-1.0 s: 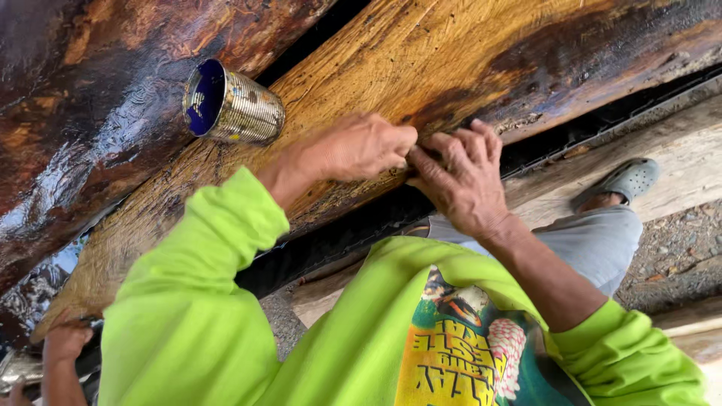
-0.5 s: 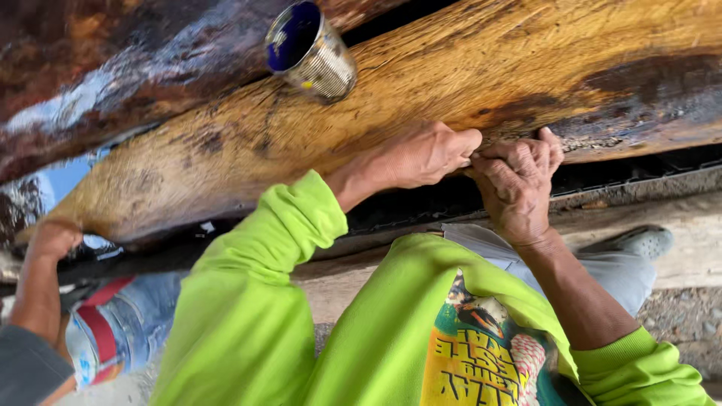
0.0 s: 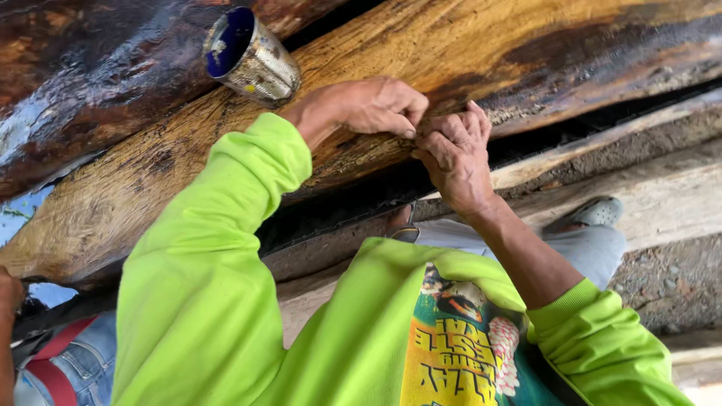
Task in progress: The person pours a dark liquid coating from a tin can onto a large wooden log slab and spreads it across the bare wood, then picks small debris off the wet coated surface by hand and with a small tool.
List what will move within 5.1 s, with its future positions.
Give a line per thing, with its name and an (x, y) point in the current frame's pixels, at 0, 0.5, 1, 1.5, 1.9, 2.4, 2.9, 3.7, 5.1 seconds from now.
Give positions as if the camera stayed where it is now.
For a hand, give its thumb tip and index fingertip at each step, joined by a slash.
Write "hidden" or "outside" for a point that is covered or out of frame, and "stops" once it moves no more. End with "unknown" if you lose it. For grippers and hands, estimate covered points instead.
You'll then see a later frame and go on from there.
thin metal pick tool: hidden hidden hidden hidden (380, 127) (383, 149) (386, 171) (389, 181) (379, 190)
small wood debris chip: hidden hidden (403, 145) (447, 183) (473, 192) (453, 190) (418, 192) (419, 185) (411, 184)
left hand: (419, 138)/(410, 128) (389, 127)/(380, 133) (389, 119)/(381, 120) (376, 138)/(361, 140) (372, 138)/(363, 140) (369, 131)/(362, 138) (402, 183)/(406, 192) (404, 192)/(405, 203) (399, 198)/(400, 202)
right hand: (409, 151)/(416, 143) (408, 152)/(418, 144) (412, 167)/(413, 162) (458, 197)/(455, 189) (481, 202)/(485, 201) (462, 202)/(465, 201) (432, 213)/(429, 198) (421, 195)/(431, 191) (420, 179)/(425, 176)

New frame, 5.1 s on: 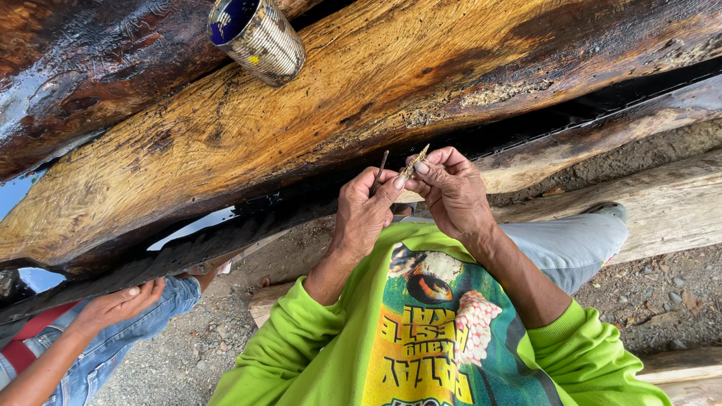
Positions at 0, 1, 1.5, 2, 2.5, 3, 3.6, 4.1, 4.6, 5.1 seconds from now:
thin metal pick tool: (380, 171) (403, 141) (400, 130) (399, 130) (398, 131) (400, 132) (399, 130) hidden hidden hidden
left hand: (400, 179)/(401, 185) (395, 148)/(388, 145) (394, 138)/(387, 136) (395, 139)/(389, 139) (393, 139)/(385, 140) (396, 139)/(389, 141) (391, 137)/(387, 133) (393, 134)/(382, 139) (397, 133)/(390, 130) (403, 129)/(397, 128)
right hand: (422, 160)/(427, 157) (690, 303)/(690, 305) (443, 152)/(442, 138) (426, 161)/(432, 126) (426, 162)/(432, 126) (424, 163)/(432, 125) (424, 164)/(433, 125) (423, 164)/(431, 125) (423, 162)/(432, 124) (425, 157)/(434, 123)

